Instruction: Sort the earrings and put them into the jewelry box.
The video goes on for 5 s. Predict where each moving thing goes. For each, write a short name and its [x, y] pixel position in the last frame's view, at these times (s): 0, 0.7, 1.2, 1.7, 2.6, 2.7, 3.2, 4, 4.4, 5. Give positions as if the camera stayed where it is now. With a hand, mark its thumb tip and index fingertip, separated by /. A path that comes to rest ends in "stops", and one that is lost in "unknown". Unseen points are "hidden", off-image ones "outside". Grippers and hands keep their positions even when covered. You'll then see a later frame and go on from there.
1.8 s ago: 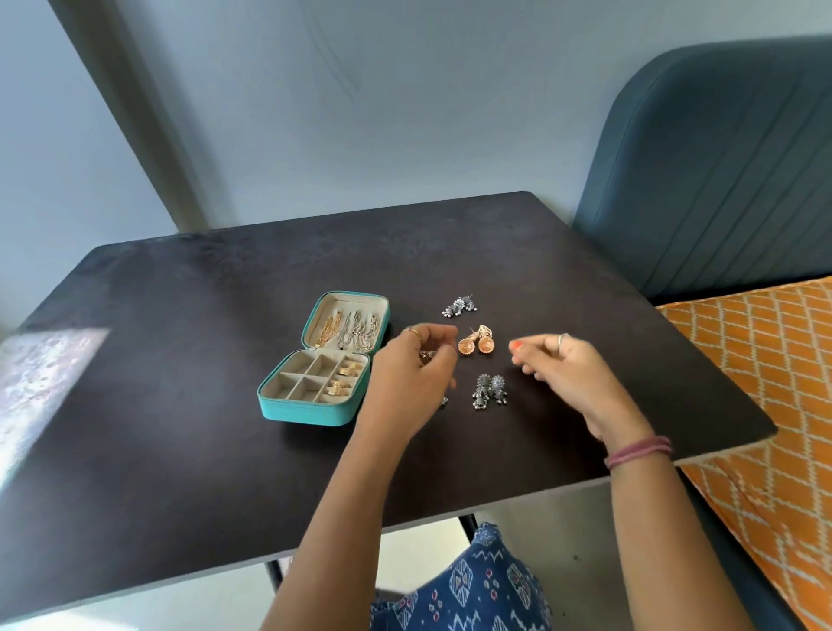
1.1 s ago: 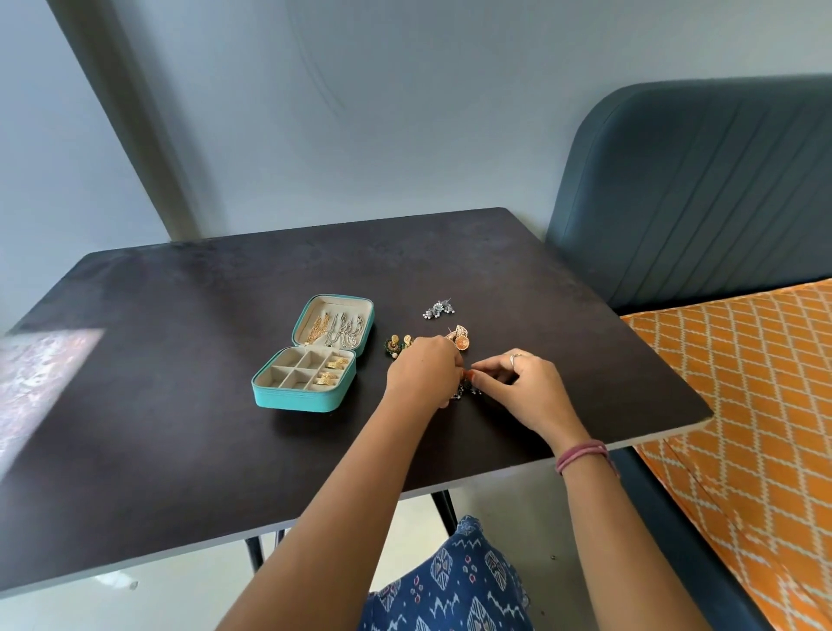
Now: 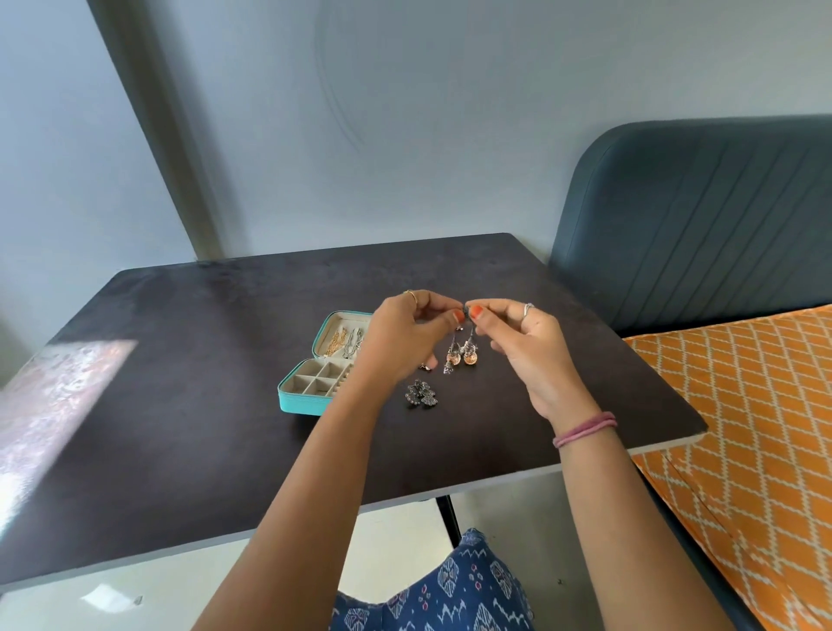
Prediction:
long silver dangle earring: [451, 351] [385, 328] [350, 319] [305, 344] [307, 374] [304, 381] [302, 399] [305, 407] stops
long silver dangle earring: [469, 340] [407, 319] [389, 319] [377, 336] [358, 357] [359, 365] [353, 383] [351, 391] [332, 392] [313, 409]
left hand: [454, 309]/[460, 310] [398, 292]/[403, 286] [346, 322]/[361, 289] [295, 296]/[319, 312] [289, 336]/[311, 358] [290, 344]/[313, 363] [288, 366]/[314, 372] [296, 381]/[323, 397] [294, 394]/[303, 385] [293, 399]/[301, 385]
right hand: [476, 308]/[468, 304] [416, 288]/[409, 279] [393, 290]/[381, 281] [378, 311]/[366, 300] [359, 337]/[345, 329] [359, 343]/[346, 335] [355, 362]/[341, 354] [352, 367]/[337, 359] [330, 367]/[323, 361] [314, 394]/[311, 391]

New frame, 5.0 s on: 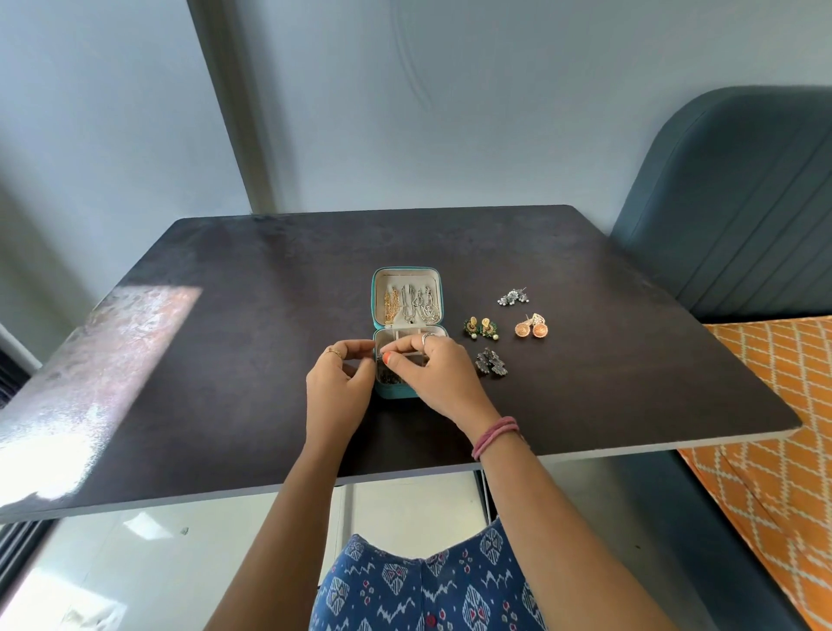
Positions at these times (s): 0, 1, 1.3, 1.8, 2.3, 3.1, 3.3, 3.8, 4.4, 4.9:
dark silver ornate earring: [482, 363] [482, 363] [482, 363] [482, 363] [482, 363] [480, 367] [484, 367] [487, 338] [493, 290] [470, 269]
dark silver ornate earring: [497, 364] [497, 364] [497, 364] [497, 364] [497, 364] [498, 358] [500, 351] [524, 336] [524, 313] [510, 269]
left hand: [364, 357]/[374, 344] [368, 349]/[371, 340] [364, 345]/[366, 338] [378, 327]/[386, 323] [476, 318]/[483, 317] [473, 342]/[477, 342] [479, 345]/[474, 341] [490, 340]/[488, 346] [485, 291]/[495, 276] [427, 245]/[471, 252]
right hand: [388, 353]/[384, 350] [459, 328]/[447, 318] [520, 333]/[509, 324] [496, 350]/[492, 339] [502, 347]/[493, 346] [488, 361]/[491, 345] [492, 360]/[495, 345] [512, 342]/[515, 329] [518, 320]/[510, 309] [522, 250]/[499, 254]

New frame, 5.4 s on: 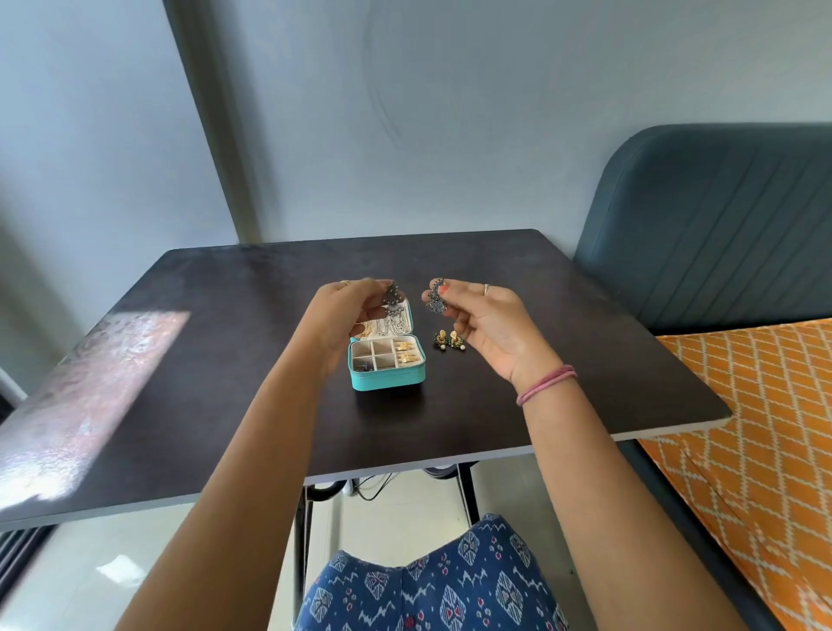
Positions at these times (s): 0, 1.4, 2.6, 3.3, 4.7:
dark silver ornate earring: [393, 299] [382, 381] stops
dark silver ornate earring: [435, 297] [405, 354] [392, 381] stops
left hand: [381, 288]/[396, 289] [377, 335]/[367, 344] [337, 337]/[341, 345] [337, 338]/[341, 346] [432, 300]/[432, 306]
right hand: [441, 291]/[432, 288] [403, 349]/[400, 346] [386, 370]/[387, 371] [391, 369]/[391, 373] [468, 323]/[461, 324]

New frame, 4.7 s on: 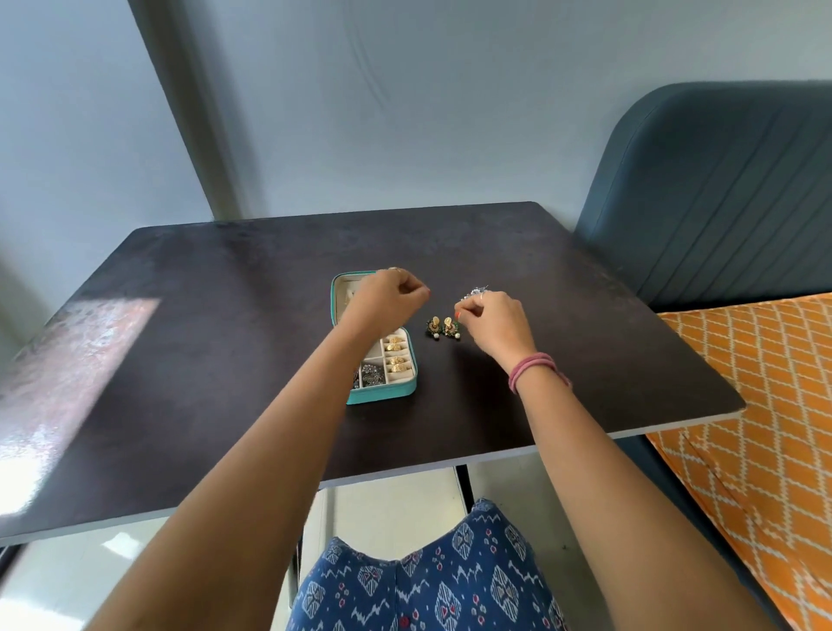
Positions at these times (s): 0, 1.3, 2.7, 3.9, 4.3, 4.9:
gold and green earring: [434, 328] [443, 279] [386, 281] [349, 348] [348, 350] [344, 355]
gold and green earring: [451, 328] [455, 279] [415, 280] [367, 333] stops
left hand: [424, 286]/[424, 292] [437, 270]/[447, 269] [364, 254]/[395, 262] [344, 340]/[350, 332] [346, 338]/[347, 330] [339, 334]/[335, 327]
right hand: [464, 310]/[455, 310] [460, 271]/[451, 267] [440, 254]/[409, 261] [373, 317]/[363, 311] [373, 322]/[363, 314] [369, 329]/[361, 314]

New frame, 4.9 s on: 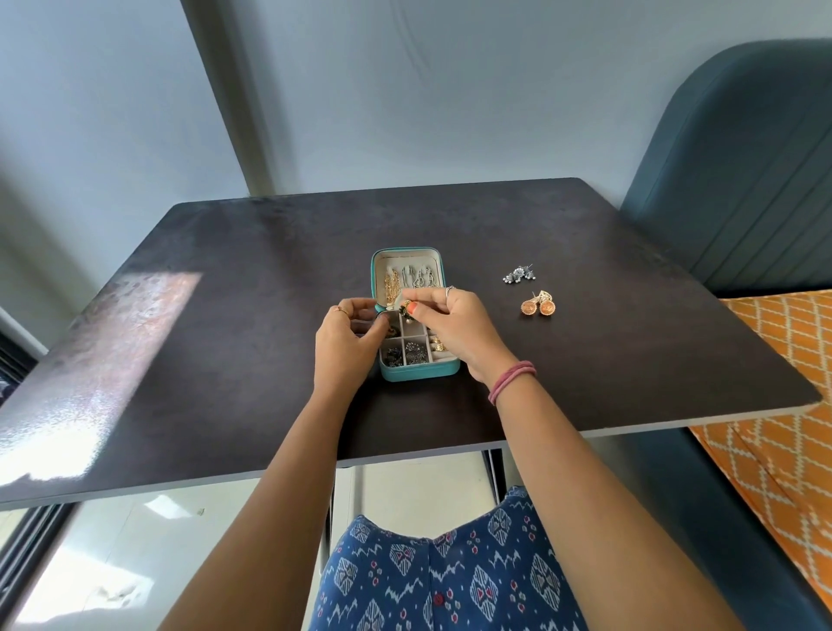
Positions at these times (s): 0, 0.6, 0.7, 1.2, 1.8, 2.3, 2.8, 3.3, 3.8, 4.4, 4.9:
gold and green earring: [407, 314] [386, 319] [387, 318] [389, 325] [389, 326] [390, 326] [396, 334] stops
left hand: [380, 312]/[376, 304] [361, 311]/[368, 305] [362, 310]/[369, 305] [359, 316]/[370, 311] [359, 315]/[369, 310] [358, 316]/[371, 313] [355, 313]/[368, 312] [354, 314]/[368, 307] [448, 264]/[463, 259] [543, 320]/[537, 291] [539, 310]/[531, 287]
right hand: [412, 307]/[404, 291] [388, 312]/[381, 306] [392, 308]/[383, 302] [392, 321]/[384, 315] [390, 318]/[381, 308] [399, 320]/[385, 306] [403, 328]/[387, 318] [530, 314]/[514, 306] [587, 302]/[569, 287] [560, 306]/[543, 289] [564, 307]/[556, 287]

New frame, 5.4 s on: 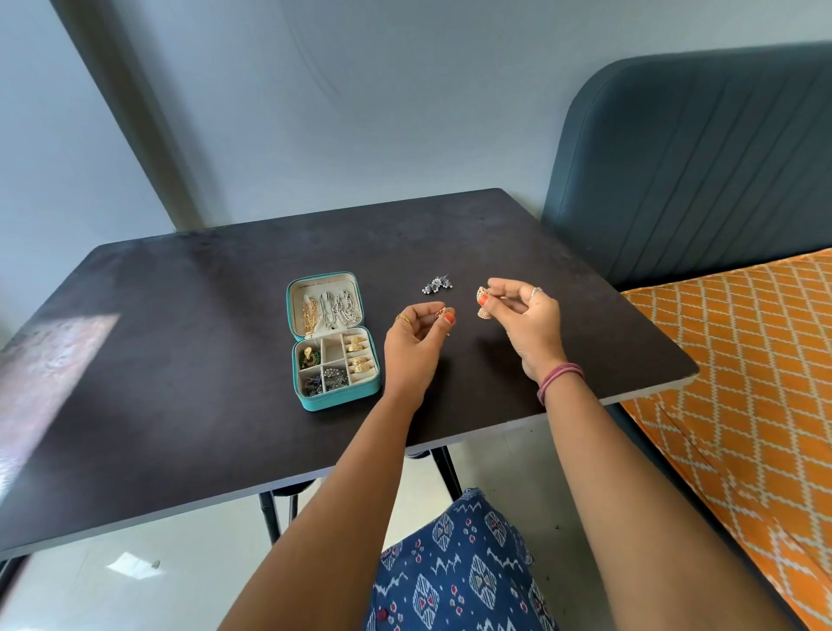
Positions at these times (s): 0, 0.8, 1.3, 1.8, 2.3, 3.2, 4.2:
rose gold bell earring: [446, 316] [436, 309] [380, 273] [355, 286] [322, 328] [329, 346] [331, 353]
rose gold bell earring: [484, 303] [452, 312] [405, 257] [378, 274] [362, 313] [342, 337] [338, 330]
left hand: [451, 314]/[444, 306] [445, 314]/[446, 297] [328, 238]/[381, 247] [330, 254]/[356, 261] [315, 327]/[326, 315] [326, 344]/[337, 340] [308, 345]/[325, 338]
right hand: [484, 296]/[490, 285] [450, 310]/[448, 292] [428, 233]/[412, 235] [393, 251]/[384, 253] [364, 307]/[363, 291] [344, 331]/[344, 318] [344, 327]/[344, 314]

